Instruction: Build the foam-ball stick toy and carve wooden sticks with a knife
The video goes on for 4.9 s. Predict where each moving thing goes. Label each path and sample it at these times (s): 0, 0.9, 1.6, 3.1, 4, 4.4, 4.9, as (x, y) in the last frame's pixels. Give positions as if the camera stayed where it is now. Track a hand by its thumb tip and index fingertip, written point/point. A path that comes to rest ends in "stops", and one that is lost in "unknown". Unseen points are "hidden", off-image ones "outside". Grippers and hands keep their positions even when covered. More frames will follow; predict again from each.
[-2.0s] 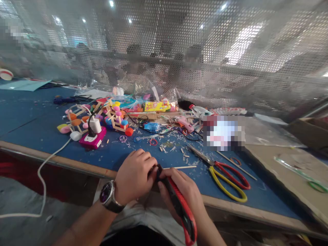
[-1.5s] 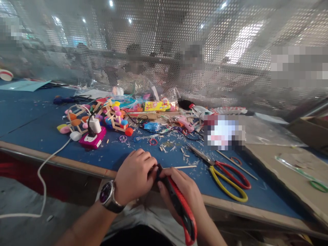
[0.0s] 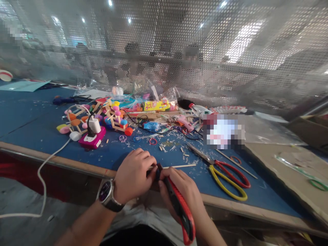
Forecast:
red and black utility knife: (178, 204) (182, 204) (181, 204) (174, 206) (170, 207) stops

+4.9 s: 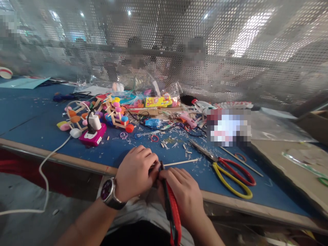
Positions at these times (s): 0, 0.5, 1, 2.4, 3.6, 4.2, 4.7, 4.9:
red and black utility knife: (171, 204) (171, 202) (175, 203) (175, 202) (174, 205) (181, 206) (182, 204) (180, 203)
right hand: (163, 178)/(158, 184) (163, 177)/(160, 183) (165, 178)/(162, 184) (165, 180)/(163, 185) (164, 178)/(161, 184) (168, 180)/(165, 186) (167, 178)/(164, 183) (167, 178)/(164, 182)

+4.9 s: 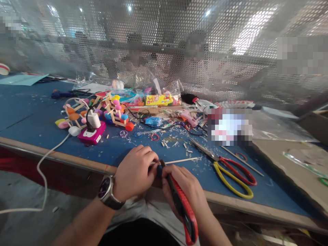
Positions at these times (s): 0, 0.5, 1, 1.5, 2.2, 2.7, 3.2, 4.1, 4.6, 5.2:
left hand: (152, 164)/(157, 166) (146, 167)/(155, 164) (147, 165)/(155, 165) (147, 165)/(155, 166) (146, 166)/(155, 166) (147, 166)/(155, 166) (146, 166)/(155, 166) (151, 163)/(156, 165) stops

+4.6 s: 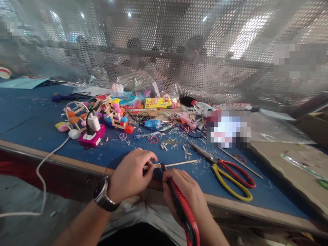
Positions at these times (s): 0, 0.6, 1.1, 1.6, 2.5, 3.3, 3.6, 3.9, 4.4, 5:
red and black utility knife: (182, 205) (180, 205) (173, 205) (171, 205) (171, 205) (175, 207) stops
long thin wooden stick: (176, 164) (176, 164) (176, 164) (177, 164) (177, 164) (174, 163) (176, 166) (179, 168) (182, 174) (184, 175)
left hand: (150, 165)/(157, 164) (151, 165)/(155, 168) (152, 165)/(155, 169) (152, 165)/(156, 168) (153, 165)/(157, 169) (151, 164)/(155, 169) (153, 168)/(156, 169) (154, 166)/(157, 170) (155, 165)/(157, 169) (151, 169)/(158, 172)

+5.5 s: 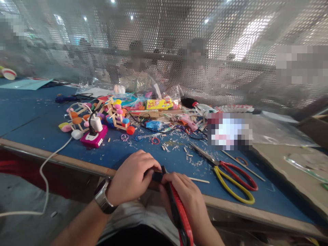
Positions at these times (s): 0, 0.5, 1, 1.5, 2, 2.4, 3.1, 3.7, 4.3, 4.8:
long thin wooden stick: (186, 178) (184, 175) (184, 175) (185, 176) (185, 175) (184, 175) (184, 175) (184, 175) (185, 175) (180, 166)

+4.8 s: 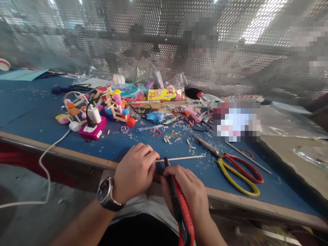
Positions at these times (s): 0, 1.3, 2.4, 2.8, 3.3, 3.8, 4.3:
red and black utility knife: (179, 202) (183, 196) stops

